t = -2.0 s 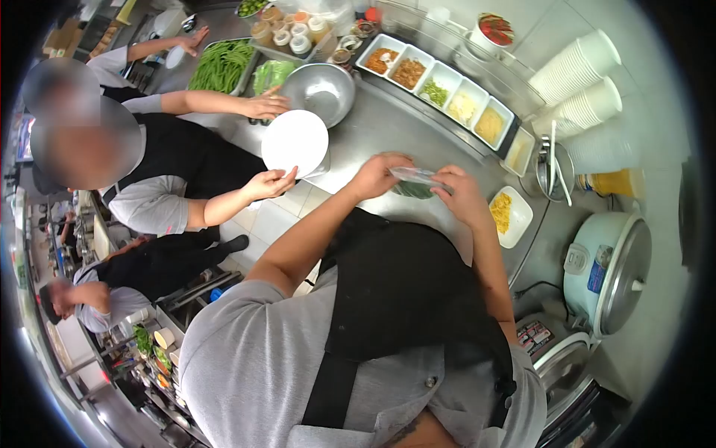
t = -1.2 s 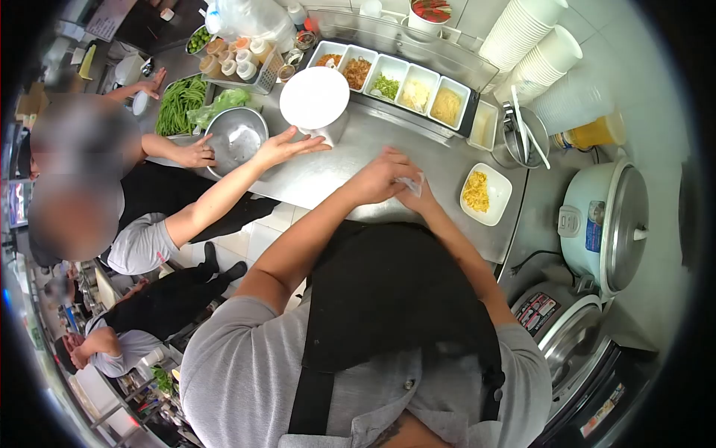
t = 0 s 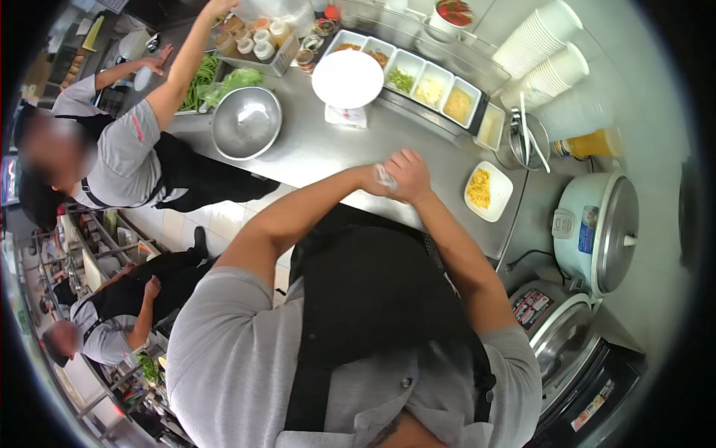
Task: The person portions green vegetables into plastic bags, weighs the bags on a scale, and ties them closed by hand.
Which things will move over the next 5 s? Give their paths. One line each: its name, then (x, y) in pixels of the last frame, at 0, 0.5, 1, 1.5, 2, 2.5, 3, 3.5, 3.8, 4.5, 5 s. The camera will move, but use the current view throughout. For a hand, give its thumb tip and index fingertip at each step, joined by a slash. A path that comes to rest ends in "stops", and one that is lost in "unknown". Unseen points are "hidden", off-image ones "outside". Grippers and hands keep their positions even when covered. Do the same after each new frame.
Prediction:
clear plastic bag of green beans: (386, 177) (371, 163) (342, 67) (338, 65) stops
left hand: (396, 200)/(403, 189) (381, 161)/(380, 155) (344, 54)/(347, 53) (339, 51)/(335, 30) (296, 13)/(302, 14) (274, 7)/(280, 5) outside/(301, 2) (303, 3)/(299, 10) (301, 1)/(301, 10) (305, 3)/(305, 14) (303, 6)/(306, 19)
right hand: (385, 175)/(390, 168) (398, 152)/(395, 150) (382, 174)/(381, 176) (392, 185)/(392, 187) (399, 183)/(398, 186) (400, 176)/(399, 184) (389, 161)/(391, 162) (389, 160)/(391, 155) (394, 162)/(394, 158) (398, 155)/(398, 152) (393, 152)/(393, 150)

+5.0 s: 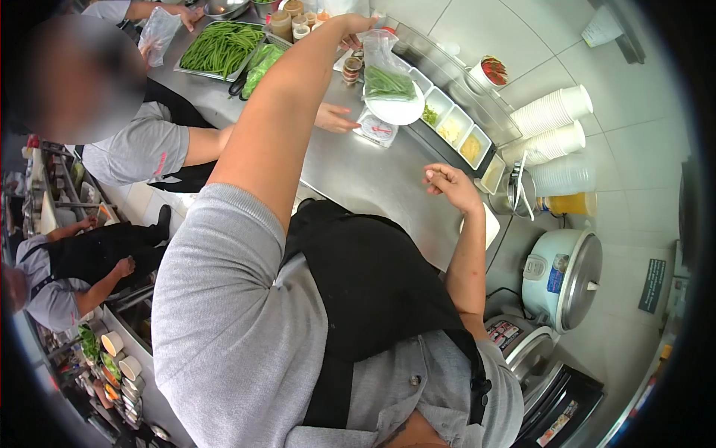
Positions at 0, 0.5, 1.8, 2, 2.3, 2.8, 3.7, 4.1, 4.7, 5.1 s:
clear plastic bag of green beans: (387, 78) (388, 77) (290, 126) (287, 130) (287, 125) (299, 119) (398, 197) (396, 201) (394, 207) (405, 213)
small bunch of green beans: hidden hidden hidden hidden (245, 39) (252, 15) (425, 167) (436, 173) (423, 207) (417, 222)
left hand: (380, 19)/(370, 31) (390, 27)/(377, 35) (270, 125)/(270, 122) (272, 129)/(271, 129) (269, 121)/(267, 122) (283, 113)/(286, 113) (418, 159)/(413, 162) (431, 185)/(427, 179) (419, 196)/(417, 194) (435, 196)/(431, 196)
right hand: (429, 174)/(424, 172) (430, 178)/(427, 175) (242, 34)/(242, 36) (240, 35)/(241, 37) (245, 36)/(246, 36) (251, 10)/(246, 11) (420, 171)/(412, 171) (432, 169)/(425, 167) (418, 218)/(419, 219) (423, 245)/(421, 242)

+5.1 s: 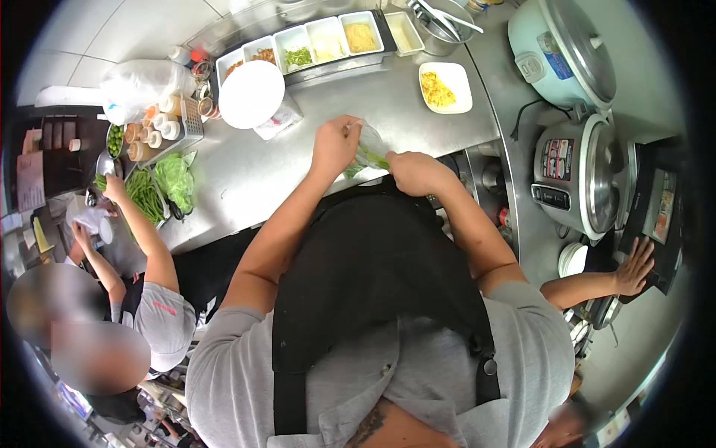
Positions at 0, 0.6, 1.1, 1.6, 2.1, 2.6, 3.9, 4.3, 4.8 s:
clear plastic bag of green beans: (365, 155) (350, 132) (351, 130) (367, 144) (343, 142) (268, 64) (324, 92) (331, 98) (330, 100)
white kitchen scale with round plate: (256, 101) (256, 101) (256, 101) (256, 101) (256, 101) (256, 100) (322, 89) stops
left hand: (362, 128)/(361, 128) (369, 146)/(369, 141) (376, 162)/(369, 142) (354, 138)/(350, 126) (324, 129)/(323, 121) (280, 123)/(260, 102) (325, 160)/(276, 113) (349, 173)/(293, 126) (321, 216)/(279, 174)
right hand: (400, 172)/(398, 169) (363, 146)/(354, 139) (362, 134)/(355, 126) (388, 144)/(391, 147) (355, 126)/(342, 124) (274, 38)/(269, 40) (322, 79)/(320, 67) (334, 86)/(331, 71) (357, 124)/(360, 81)

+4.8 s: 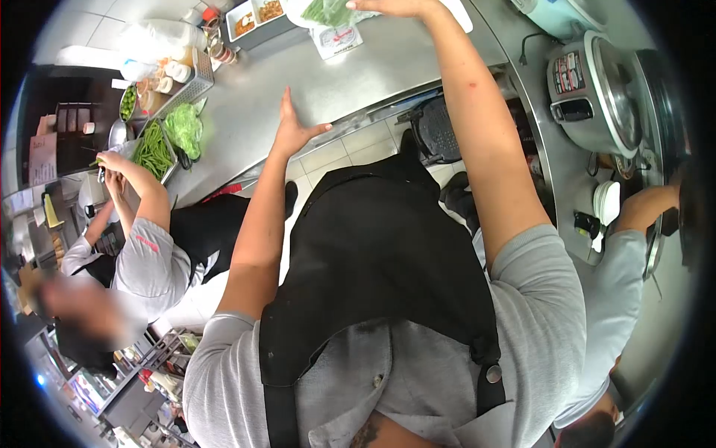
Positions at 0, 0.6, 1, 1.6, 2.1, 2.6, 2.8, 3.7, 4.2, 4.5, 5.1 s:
clear plastic bag of green beans: (327, 10) (327, 10) (323, 8) (337, 42) (341, 74) (342, 76) (336, 77) (323, 86) (330, 86) (337, 75) (374, 67)
left hand: (330, 128)/(285, 88) (308, 129)/(282, 101) (318, 55)/(292, 25) (318, 22)/(307, 20) (320, 90)/(320, 83) (317, 85)/(318, 78) (324, 82)/(324, 79) (313, 71)/(315, 76) (349, 96)/(335, 57) (330, 71)/(334, 65) (365, 69)/(373, 50)
right hand: (351, 4)/outside (392, 75)/(405, 51) outside outside (364, 49)/(362, 56) (357, 48)/(352, 41) (345, 68)/(334, 68) (343, 92)/(331, 107) (344, 93)/(341, 90) (360, 63)/(350, 45) (354, 81)/(362, 45)

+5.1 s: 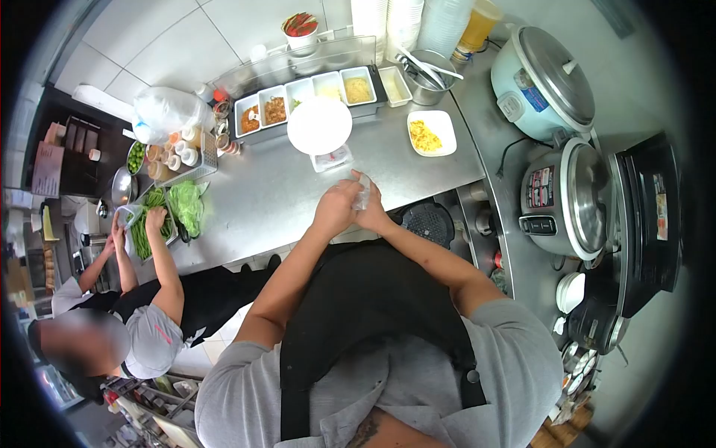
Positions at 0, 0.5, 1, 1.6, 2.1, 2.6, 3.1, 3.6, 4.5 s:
clear plastic bag of green beans: (360, 194) (358, 195) (351, 199) (347, 191) (364, 196) (346, 207) (350, 204) (347, 208) (359, 197)
left hand: (351, 206)/(360, 189) (357, 203)/(357, 194) (363, 214)/(359, 193) (366, 210)/(361, 194) (361, 193)/(353, 181) (341, 191)/(339, 198) (346, 190)/(345, 196) (341, 192)/(341, 196) (355, 197)/(360, 188)
right hand: (341, 208)/(353, 176) (348, 194)/(346, 181) (351, 196)/(354, 193) (353, 191)/(360, 187) (368, 194)/(355, 181) (357, 203)/(354, 206) (360, 200)/(362, 202) (346, 198)/(354, 202) (371, 226)/(358, 189)

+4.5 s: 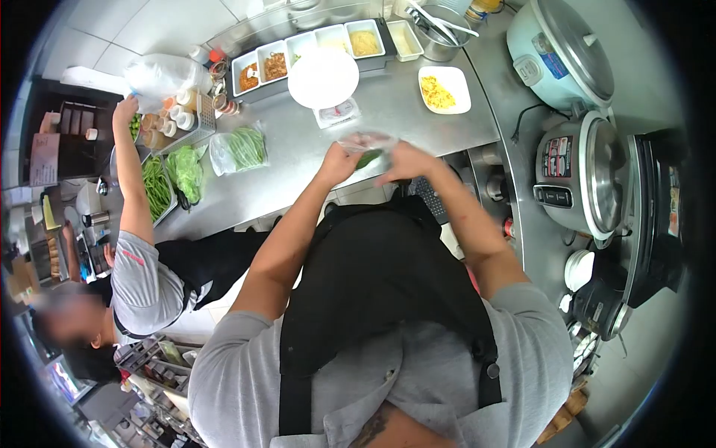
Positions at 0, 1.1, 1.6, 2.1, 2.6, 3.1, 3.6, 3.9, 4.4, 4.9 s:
clear plastic bag of green beans: (367, 153) (378, 160) (355, 153) (347, 166) (348, 181) (353, 183) (348, 160) (354, 162) (350, 157) (422, 127)
left hand: (362, 153)/(368, 144) (371, 165)/(378, 139) (361, 165)/(348, 120) (369, 165)/(371, 158) (362, 187)/(366, 178) (357, 186)/(369, 174) (375, 168)/(379, 147) (374, 164)/(378, 151) (379, 159)/(375, 138) (390, 118)/(434, 120)
right hand: (379, 185)/(366, 145) (355, 161)/(360, 149) (356, 145)/(359, 140) (348, 156)/(354, 152) (348, 169)/(352, 164) (352, 170)/(358, 163) (344, 161)/(346, 151) (350, 166)/(346, 156) (347, 154)/(353, 151) (386, 86)/(413, 104)

